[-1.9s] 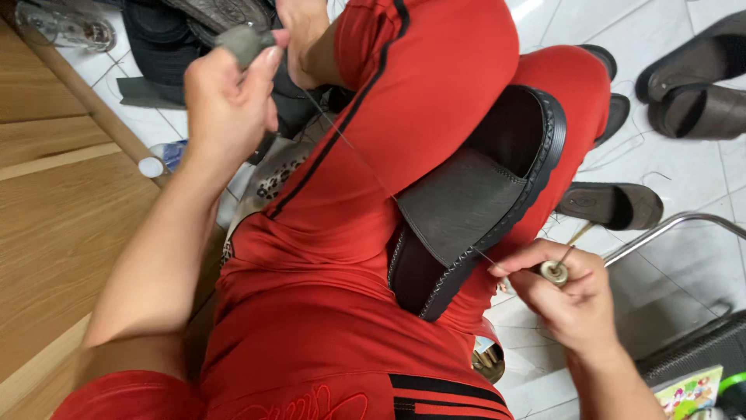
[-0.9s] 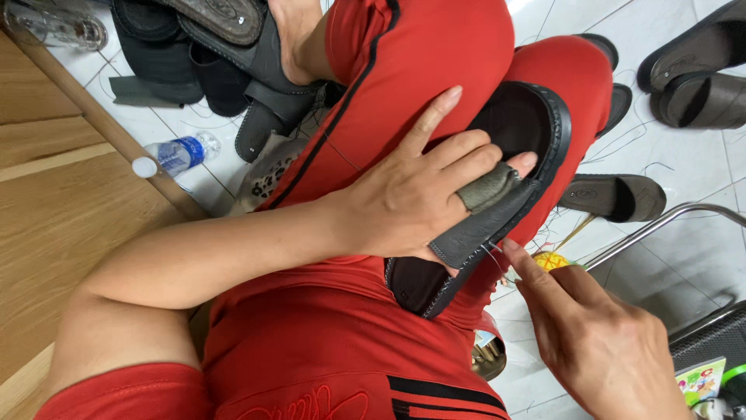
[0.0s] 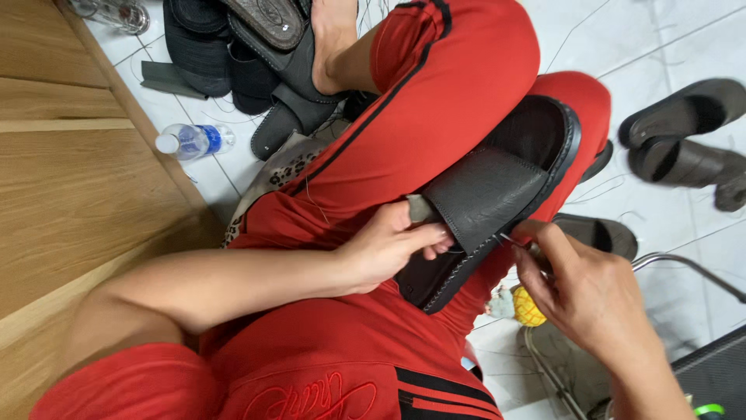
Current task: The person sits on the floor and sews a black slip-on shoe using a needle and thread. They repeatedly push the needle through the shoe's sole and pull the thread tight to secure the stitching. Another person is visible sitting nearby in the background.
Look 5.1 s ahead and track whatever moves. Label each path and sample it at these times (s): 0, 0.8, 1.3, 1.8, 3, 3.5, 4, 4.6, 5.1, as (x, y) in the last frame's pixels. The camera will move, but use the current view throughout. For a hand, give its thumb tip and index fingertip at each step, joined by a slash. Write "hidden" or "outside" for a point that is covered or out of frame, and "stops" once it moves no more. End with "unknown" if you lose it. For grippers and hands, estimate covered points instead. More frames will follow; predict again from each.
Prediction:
stitching awl: (530, 252) (538, 266) (542, 273) hidden (569, 274) (509, 240) (531, 250) (536, 253) (551, 270)
thin sewing thread: (315, 204) (514, 240) (520, 265) (507, 249) (516, 242) (505, 233) (341, 166) (341, 203) (518, 238)
left hand: (447, 240)/(451, 239) (379, 215)/(403, 205) (502, 310)/(485, 302) (453, 264)/(466, 234) (331, 32)/(331, 64) (470, 268)/(518, 172) (406, 253)/(396, 238) (468, 237)/(466, 243) (391, 162)/(437, 150)
right hand: (524, 260)/(526, 243) (607, 308)/(594, 249) (513, 282)/(506, 260) outside (527, 269)/(533, 255) (542, 289)/(525, 240) (526, 272)/(537, 235) (522, 264)/(538, 234) (607, 310)/(590, 265)

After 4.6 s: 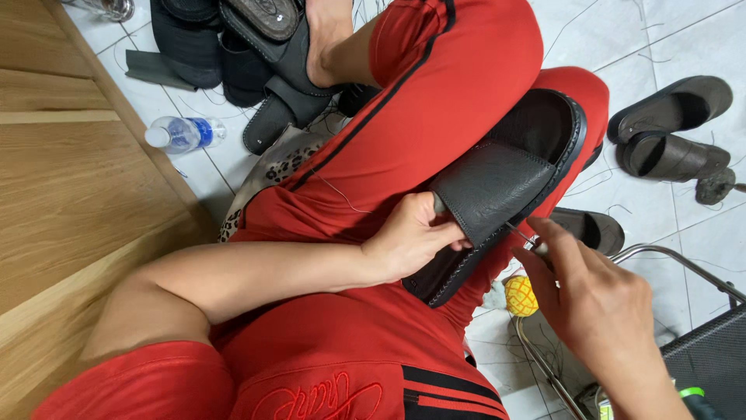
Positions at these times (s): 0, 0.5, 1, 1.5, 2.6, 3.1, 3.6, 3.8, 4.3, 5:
stitching awl: (539, 247) (551, 263) (562, 276) hidden (520, 240) (518, 236) (518, 231) (521, 235) (541, 242) (562, 256)
thin sewing thread: (344, 198) (519, 233) (519, 268) (456, 243) (506, 230) (515, 230) (469, 239) (447, 244) (338, 204) (506, 244)
left hand: (471, 232)/(470, 238) (399, 157)/(446, 145) (470, 300)/(472, 305) (425, 201)/(434, 176) (437, 255)/(515, 135) (469, 264)/(558, 156) (463, 271)/(532, 153) (424, 254)/(425, 238) (466, 229)/(464, 234) (530, 182)/(486, 190)
right hand: (524, 258)/(540, 229) (605, 301)/(589, 259) (526, 283)/(521, 273) (689, 396)/(720, 366) (543, 280)/(533, 244) (544, 278)/(532, 234) (519, 250)/(522, 242) (530, 244)/(530, 237) (524, 246)/(539, 227) (580, 298)/(555, 267)

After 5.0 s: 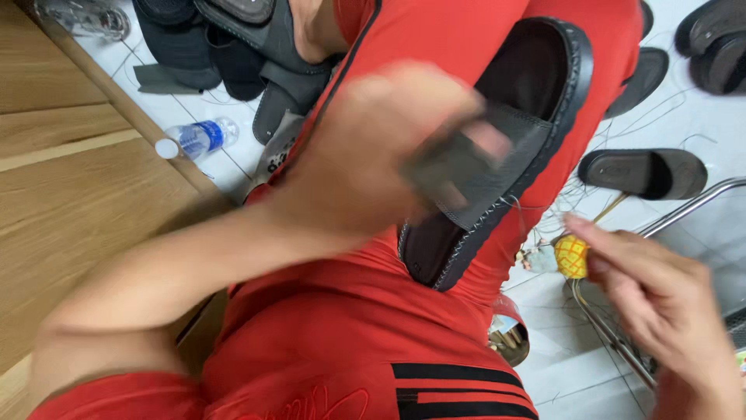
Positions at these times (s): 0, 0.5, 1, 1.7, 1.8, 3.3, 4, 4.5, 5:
stitching awl: (585, 219) (606, 231) (597, 220) (585, 206) (572, 211) (556, 197) (575, 220) (588, 233) (570, 224)
thin sewing thread: (518, 210) (542, 227) (476, 219) (351, 97) (355, 90) (311, 188) (527, 194) (528, 238) (496, 198)
black slide sandal: (499, 154) (499, 154) (499, 154) (499, 154) (499, 154) (486, 158) stops
left hand: (498, 146)/(454, 160) (494, 283)/(537, 255) (396, 181)/(397, 159) outside outside/(272, 24) (450, 212)/(451, 214) (353, 130)/(373, 109) (499, 289)/(509, 278) (399, 191)/(404, 166)
right hand: (612, 267)/(579, 232) (548, 227)/(541, 202) outside (532, 211)/(530, 213) (515, 215)/(516, 213) (545, 216)/(555, 191) (658, 267)/(630, 212) (545, 238)/(546, 234) unknown

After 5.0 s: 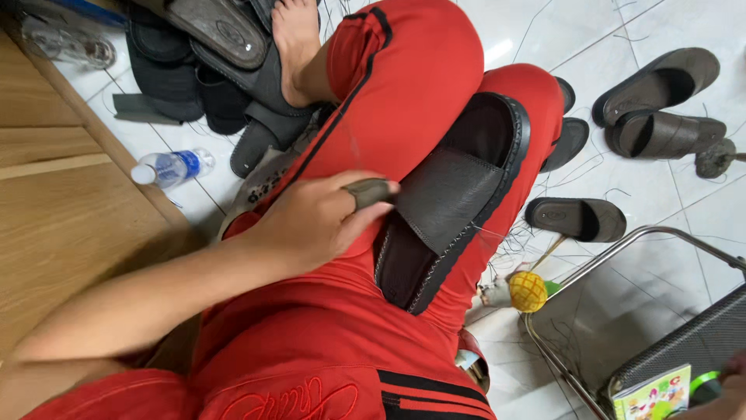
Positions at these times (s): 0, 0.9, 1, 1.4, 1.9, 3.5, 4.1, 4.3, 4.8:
stitching awl: (527, 257) (499, 239) (495, 237) (493, 236) (496, 233) (551, 313) (669, 314) (706, 314) (547, 237)
thin sewing thread: (472, 231) (486, 220) (370, 184) (483, 224) hidden (515, 261) (493, 237) (433, 253) (490, 224)
black slide sandal: (451, 201) (451, 201) (451, 201) (469, 197) (468, 195) (461, 196) stops
left hand: (390, 224)/(393, 203) (274, 55)/(261, 61) (345, 115)/(315, 52) (459, 253)/(501, 154) (436, 266)/(468, 169) (502, 273)/(475, 272) (426, 314)/(412, 303) (383, 220)/(385, 204) (336, 211)/(365, 225)

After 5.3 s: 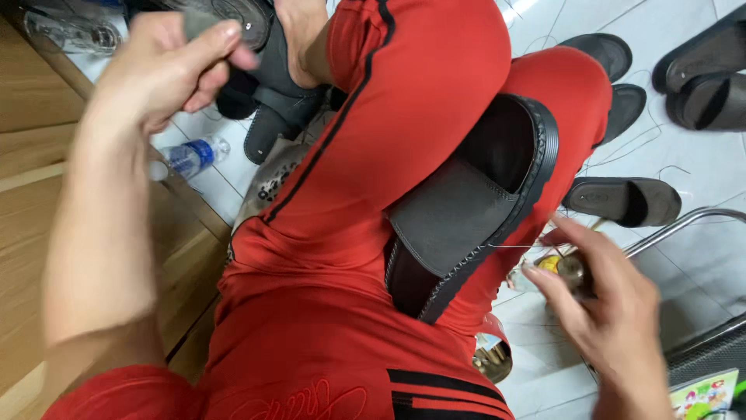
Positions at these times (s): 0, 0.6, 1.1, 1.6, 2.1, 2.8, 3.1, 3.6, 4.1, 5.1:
stitching awl: (571, 272) (503, 247) (516, 249) (535, 252) (546, 268) (559, 288) (564, 295) outside (575, 272) (513, 250)
thin sewing thread: (511, 246) (493, 248) (388, 240) (310, 234) (512, 236) (527, 291) (504, 283) (438, 238) (329, 152) (504, 258)
left hand: (244, 34)/(227, 61) (446, 284)/(517, 188) (402, 268)/(389, 242) (449, 254)/(436, 263) (431, 265)/(431, 262) (492, 377)/(493, 373) (476, 353)/(502, 350) (372, 262)/(352, 247) (236, 60)/(262, 50) (456, 266)/(525, 176)
right hand: (534, 276)/(546, 240) (551, 295)/(524, 246) (521, 278)/(528, 256) (525, 266)/(531, 252) (617, 319)/(586, 238) (557, 296)/(529, 246) (520, 306)/(513, 269) (726, 297)/(741, 287) (530, 281)/(522, 279) (557, 292)/(529, 247)

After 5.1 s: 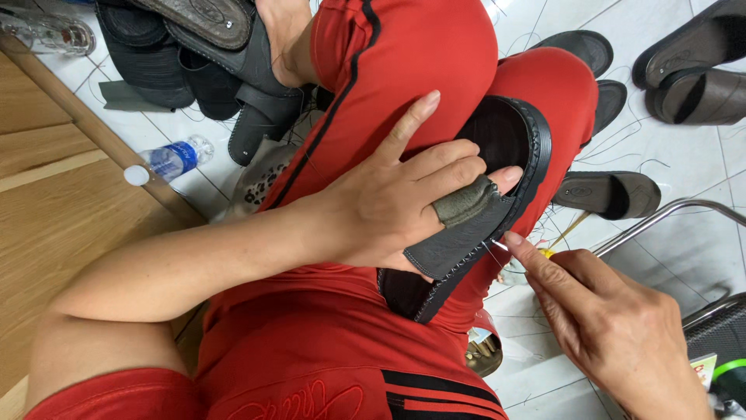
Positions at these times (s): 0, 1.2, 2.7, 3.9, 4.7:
stitching awl: (502, 246) (532, 244) (601, 281) (612, 305) (615, 314)
thin sewing thread: (494, 257) (299, 241) (544, 250) (560, 303) (548, 296)
left hand: (446, 264)/(514, 175) (440, 250)/(422, 263) (501, 305)/(492, 282) (474, 286)/(498, 294) (479, 291)/(471, 261)
right hand: (546, 286)/(519, 243) (508, 260)/(530, 218) (626, 292)/(546, 233) (581, 316)/(566, 305) (586, 327)/(569, 314)

